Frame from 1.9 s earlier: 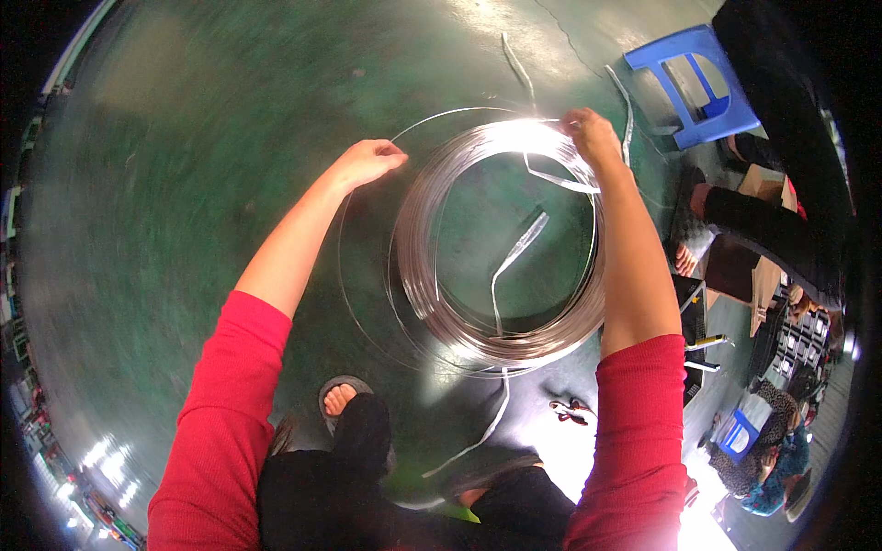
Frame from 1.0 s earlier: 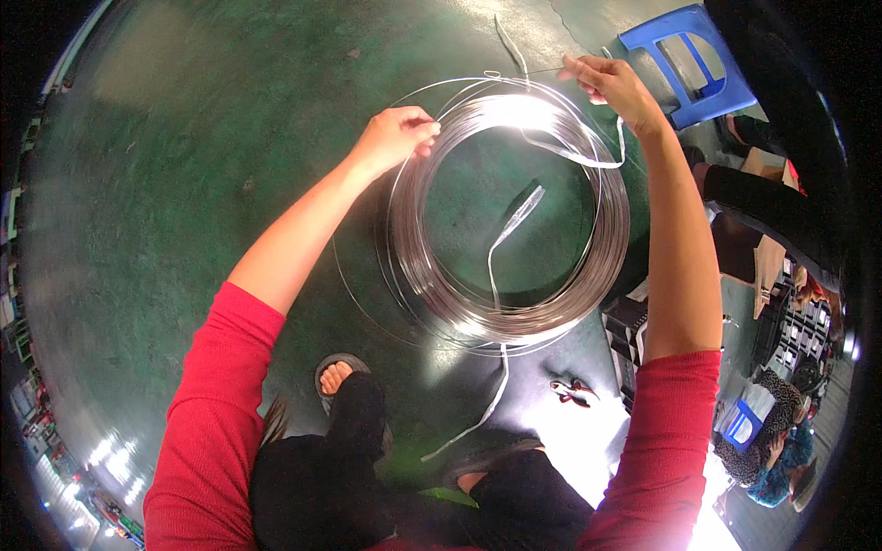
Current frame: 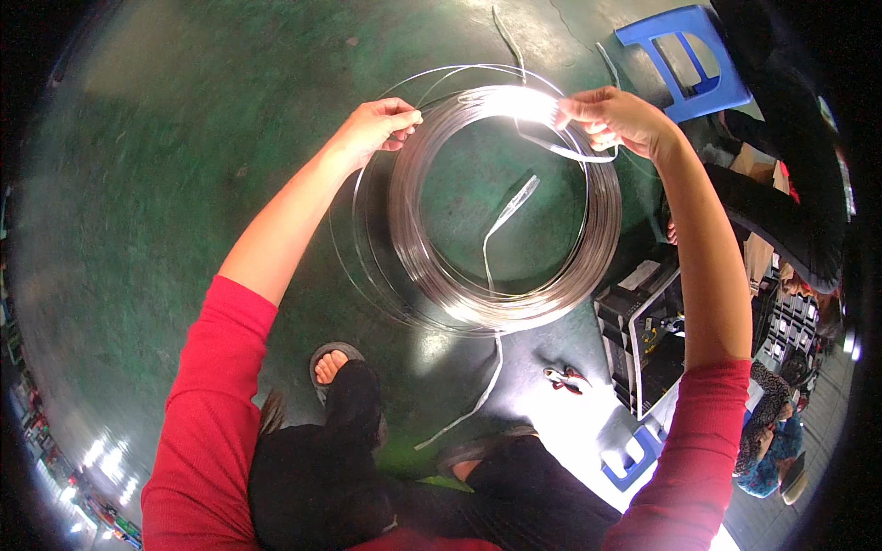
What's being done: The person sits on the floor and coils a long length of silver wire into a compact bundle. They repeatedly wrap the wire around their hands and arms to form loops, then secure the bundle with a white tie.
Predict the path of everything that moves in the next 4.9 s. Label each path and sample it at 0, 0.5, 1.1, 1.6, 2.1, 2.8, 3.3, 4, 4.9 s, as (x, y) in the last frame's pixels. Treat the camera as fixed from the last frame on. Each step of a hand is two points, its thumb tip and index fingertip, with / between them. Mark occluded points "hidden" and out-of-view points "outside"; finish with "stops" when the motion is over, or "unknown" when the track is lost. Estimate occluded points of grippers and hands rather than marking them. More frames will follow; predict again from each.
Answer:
coil of silver wire: (504, 209) (504, 210) (502, 213) (523, 255) (518, 238) (514, 229) (533, 248) (525, 241) (561, 286)
left hand: (418, 115)/(419, 119) (419, 117)/(418, 120) (348, 150)/(348, 152) (307, 188)/(322, 173) (258, 145)/(274, 127) (325, 160)/(333, 157) (329, 164)/(308, 130) (381, 327)/(380, 296) (460, 275)/(458, 256)
right hand: (556, 100)/(559, 125) (561, 115)/(563, 92) (521, 101)/(508, 85) (488, 384)/(461, 361) (487, 338)/(493, 329) (512, 353)/(506, 354) (614, 364)/(607, 349) (756, 342)/(746, 313) (801, 327)/(806, 289)

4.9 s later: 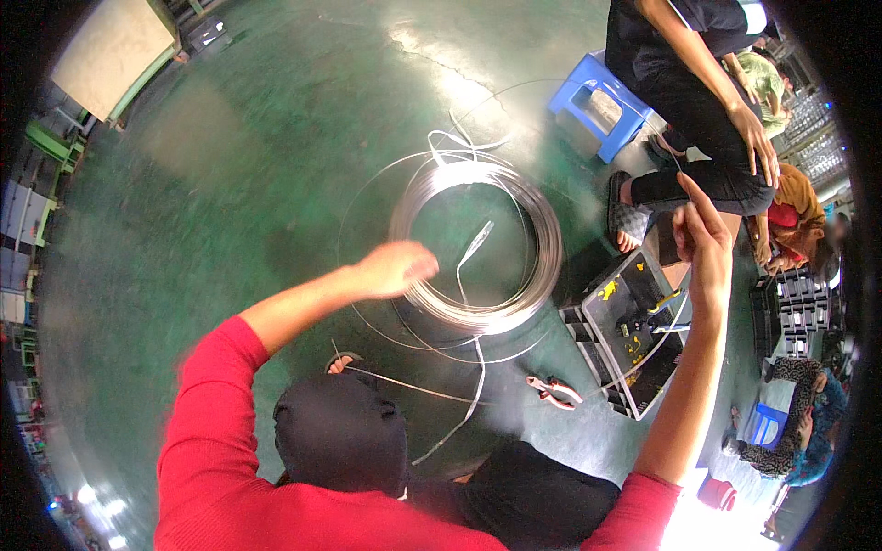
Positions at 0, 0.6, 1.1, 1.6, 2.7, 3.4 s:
coil of silver wire: (477, 244) (468, 226) (465, 231) (471, 234) (466, 238) (464, 238)
white tie strap: (452, 143) (458, 141) (457, 142) (461, 133) (480, 257) (473, 267)
left hand: (429, 273)/(431, 267) (427, 148)/(430, 152) (447, 135)/(442, 151) (457, 146)/(458, 140) (469, 268)/(474, 261) (393, 134)/(400, 159)
right hand: (690, 202)/(682, 177) (696, 232)/(697, 206) (687, 222)/(686, 200) (702, 229)/(703, 208) (689, 206)/(687, 178) (708, 222)/(708, 192)

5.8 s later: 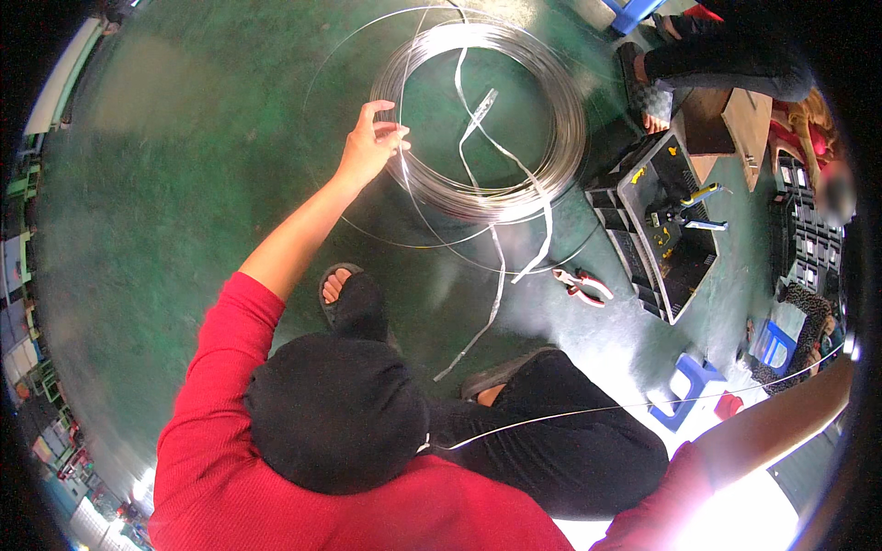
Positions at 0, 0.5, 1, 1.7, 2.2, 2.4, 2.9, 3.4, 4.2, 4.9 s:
left hand: (403, 132)/(392, 106) (368, 68)/(377, 65) (347, 43)/(342, 23) (361, 91)/(365, 83) (401, 110)/(398, 111) (403, 101)/(401, 109) (372, 68)/(382, 83) (370, 79)/(389, 72) outside outside

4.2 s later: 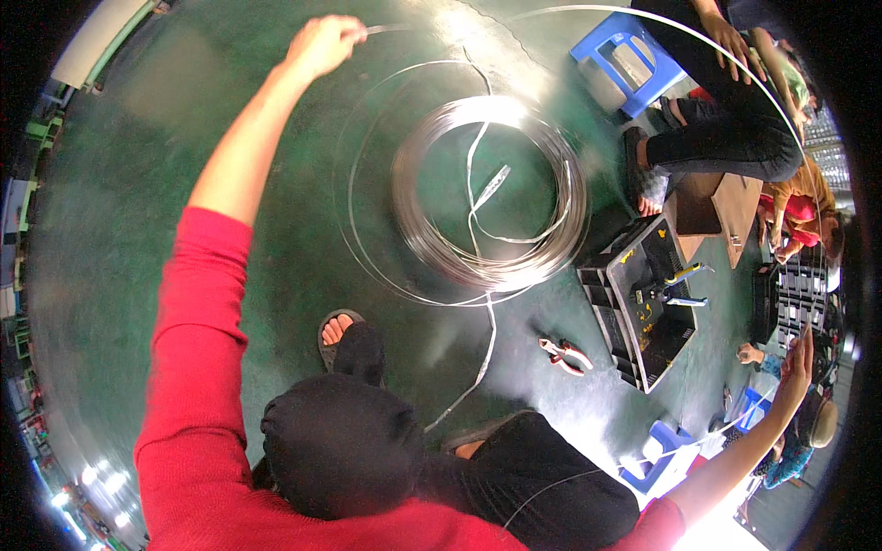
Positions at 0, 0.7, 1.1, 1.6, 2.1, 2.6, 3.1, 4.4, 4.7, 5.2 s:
coil of silver wire: (489, 193) (507, 196) (502, 194) (495, 187) (497, 185) (497, 189) (492, 195) stops
left hand: (364, 37)/(364, 37) outside (388, 5)/(401, 7) (344, 32)/(361, 29) (336, 50)/(351, 46) (343, 52)/(356, 49) (340, 60)/(346, 55) (399, 307)/(437, 292) (359, 355)/(393, 351) (366, 314)/(393, 309)
right hand: (802, 343)/(806, 325) (811, 284)/(813, 264) (696, 189)/(688, 177) (557, 153)/(592, 129) (590, 133)/(593, 133) (616, 137)/(613, 131) (776, 229)/(716, 196) unknown

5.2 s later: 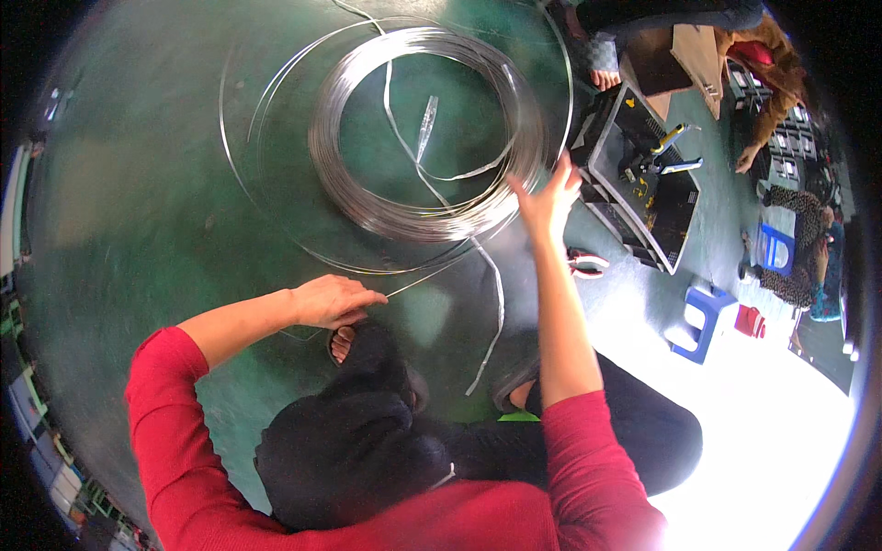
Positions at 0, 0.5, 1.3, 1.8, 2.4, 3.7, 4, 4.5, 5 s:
coil of silver wire: (426, 135) (425, 137) (425, 137) (434, 133) (466, 112) (456, 35) (529, 10) (380, 89) (363, 121)
white tie strap: (480, 248) (480, 248) (480, 248) (480, 248) (480, 248) (480, 248) (526, 297) (526, 285) (526, 285)
left hand: (361, 319)/(384, 302) (361, 288)/(384, 272) (498, 178)/(471, 199) (497, 172)/(489, 205) (487, 35)/(483, 102) (424, 217)/(407, 217) (551, 243)/(553, 229) (456, 252)/(487, 251) (362, 308)/(377, 304)
right hand: (515, 173)/(570, 149) (494, 183)/(534, 194) (506, 180)/(499, 201) (496, 185)/(485, 201) (595, 51)/outside outside unknown

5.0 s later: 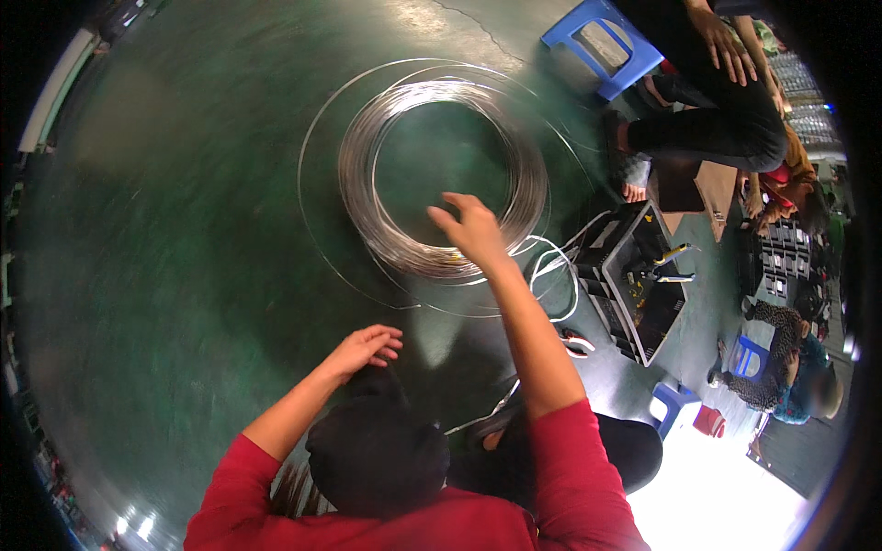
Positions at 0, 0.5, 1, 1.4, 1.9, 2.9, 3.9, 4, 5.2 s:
coil of silver wire: (442, 179) (439, 183) (442, 183) (445, 184) (448, 183) (451, 180) (482, 221) (485, 224) (448, 168)
left hand: (388, 335)/(399, 334) (321, 266)/(332, 260) (360, 204)/(361, 209) (334, 175)/(341, 172) (286, 176)/(294, 168) (220, 126)/(186, 102) (484, 220)/(500, 206) (480, 208)/(497, 194) (432, 165)/(438, 156)
right hand: (432, 211)/(447, 195) (507, 203)/(518, 194) (514, 204)/(515, 193) (525, 203)/(528, 189) (527, 232)/(527, 221) (564, 262)/(574, 271) (703, 218)/(676, 207) (725, 223)/(699, 208) (751, 149)/(754, 133)

